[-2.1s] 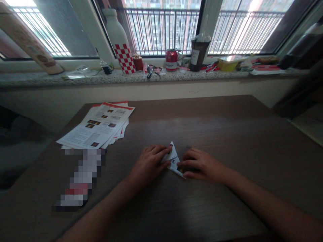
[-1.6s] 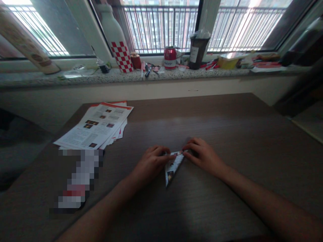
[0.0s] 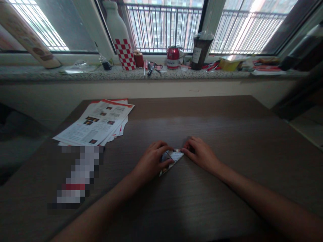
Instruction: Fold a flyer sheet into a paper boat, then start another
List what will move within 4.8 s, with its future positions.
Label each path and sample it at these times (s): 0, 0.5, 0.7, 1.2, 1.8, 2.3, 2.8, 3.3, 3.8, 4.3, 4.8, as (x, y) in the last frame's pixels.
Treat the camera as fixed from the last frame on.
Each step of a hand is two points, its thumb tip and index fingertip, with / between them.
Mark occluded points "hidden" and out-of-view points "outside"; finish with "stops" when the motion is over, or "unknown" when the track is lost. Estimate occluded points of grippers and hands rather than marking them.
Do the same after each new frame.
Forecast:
left hand: (172, 161)/(174, 151) (171, 160)/(175, 152) (171, 155)/(176, 151) (171, 154)/(176, 151) (169, 152)/(172, 150) (169, 151)/(172, 150) (169, 150)/(171, 150) (168, 150)/(171, 149) (170, 154)/(174, 152) stops
right hand: (181, 150)/(186, 151) (182, 149)/(186, 150) (183, 148)/(186, 149) (182, 148)/(185, 149) (185, 168)/(175, 151) (184, 166)/(175, 151) (184, 167)/(176, 149) (182, 164)/(175, 146) (184, 158)/(177, 142) (184, 172)/(174, 161) (185, 174)/(174, 163)

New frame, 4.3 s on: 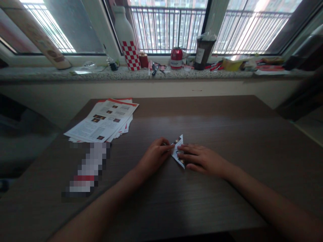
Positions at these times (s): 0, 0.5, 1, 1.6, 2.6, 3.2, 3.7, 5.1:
folded flyer paper boat: (178, 152) (178, 151) (178, 151) (181, 147) (177, 154) (175, 156) (177, 162) (169, 153)
left hand: (172, 151)/(177, 147) (171, 151)/(176, 147) (171, 151)/(175, 149) (171, 151)/(176, 148) (173, 147)/(177, 146) (173, 147)/(176, 147) (178, 153)/(181, 152) (167, 143)/(169, 143)
right hand: (187, 168)/(177, 158) (188, 171)/(177, 160) (184, 170)/(177, 159) (192, 157)/(182, 151) (190, 147)/(187, 152) (191, 149)/(186, 153) (186, 155)/(184, 157) (181, 171)/(174, 150)

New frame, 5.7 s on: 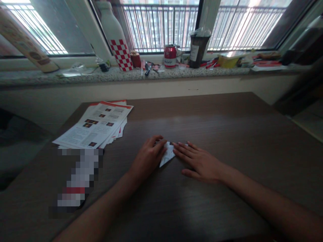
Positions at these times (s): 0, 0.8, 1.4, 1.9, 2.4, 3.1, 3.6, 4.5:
folded flyer paper boat: (167, 154) (175, 147) (174, 148) (175, 149) stops
left hand: (165, 148)/(168, 142) (170, 169)/(177, 156) (176, 174)/(181, 159) (174, 179)/(182, 165) (174, 183)/(184, 170) (171, 181)/(181, 167) (170, 172)/(178, 159) (171, 166)/(176, 157)
right hand: (182, 174)/(173, 151) (189, 162)/(183, 141) (187, 161)/(178, 145) (187, 161)/(178, 147) (188, 159)/(179, 147) (187, 158)/(179, 144) (186, 155)/(180, 143) (184, 163)/(179, 152)

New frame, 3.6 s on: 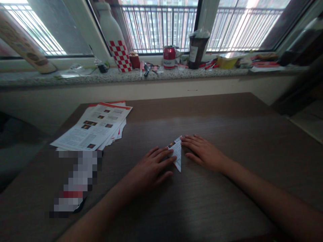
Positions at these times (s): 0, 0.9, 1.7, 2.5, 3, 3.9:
left hand: (170, 173)/(178, 160) (171, 168)/(176, 158) (170, 166)/(172, 158) (169, 165)/(175, 150) (173, 166)/(172, 156) (170, 157)/(168, 151)
right hand: (186, 156)/(180, 145) (184, 165)/(179, 153) (186, 161)/(180, 153) (186, 168)/(179, 155) (185, 165)/(180, 158) (184, 157)/(185, 152)

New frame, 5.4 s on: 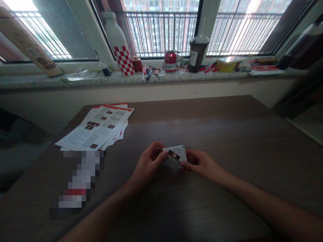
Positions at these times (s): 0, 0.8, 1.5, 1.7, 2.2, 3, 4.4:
folded flyer paper boat: (175, 155) (177, 153) (179, 152) (179, 151) (180, 154) (181, 168) (179, 172)
left hand: (168, 151)/(165, 153) (170, 151)/(167, 157) (172, 156)/(170, 158) (172, 157)/(169, 160) (173, 159)/(170, 160) (177, 165)/(176, 155) (178, 161)/(173, 168)
right hand: (180, 164)/(177, 159) (186, 154)/(183, 157) (188, 151)/(186, 153) (188, 150)/(186, 152) (188, 149)/(185, 155) (186, 157)/(187, 163) (180, 161)/(181, 167)

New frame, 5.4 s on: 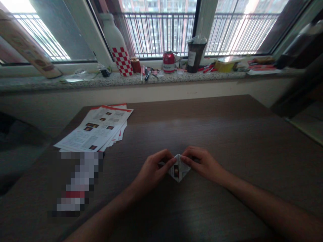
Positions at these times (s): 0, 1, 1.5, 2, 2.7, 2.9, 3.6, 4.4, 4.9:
folded flyer paper boat: (179, 168) (175, 160) (173, 151) stops
left hand: (177, 159)/(173, 166) (166, 150)/(165, 153) (158, 148)/(157, 148) (156, 153)/(160, 152) (155, 152)/(154, 153) (155, 151)/(153, 153) (158, 156)/(159, 155) (163, 158)/(163, 159) (165, 155)/(163, 152)
right hand: (182, 159)/(182, 164) (187, 150)/(185, 152) (191, 146)/(190, 143) (193, 152)/(191, 149) (194, 149)/(197, 150) (194, 148)/(197, 149) (187, 158)/(184, 155) (186, 156)/(187, 158) (185, 152)/(186, 149)

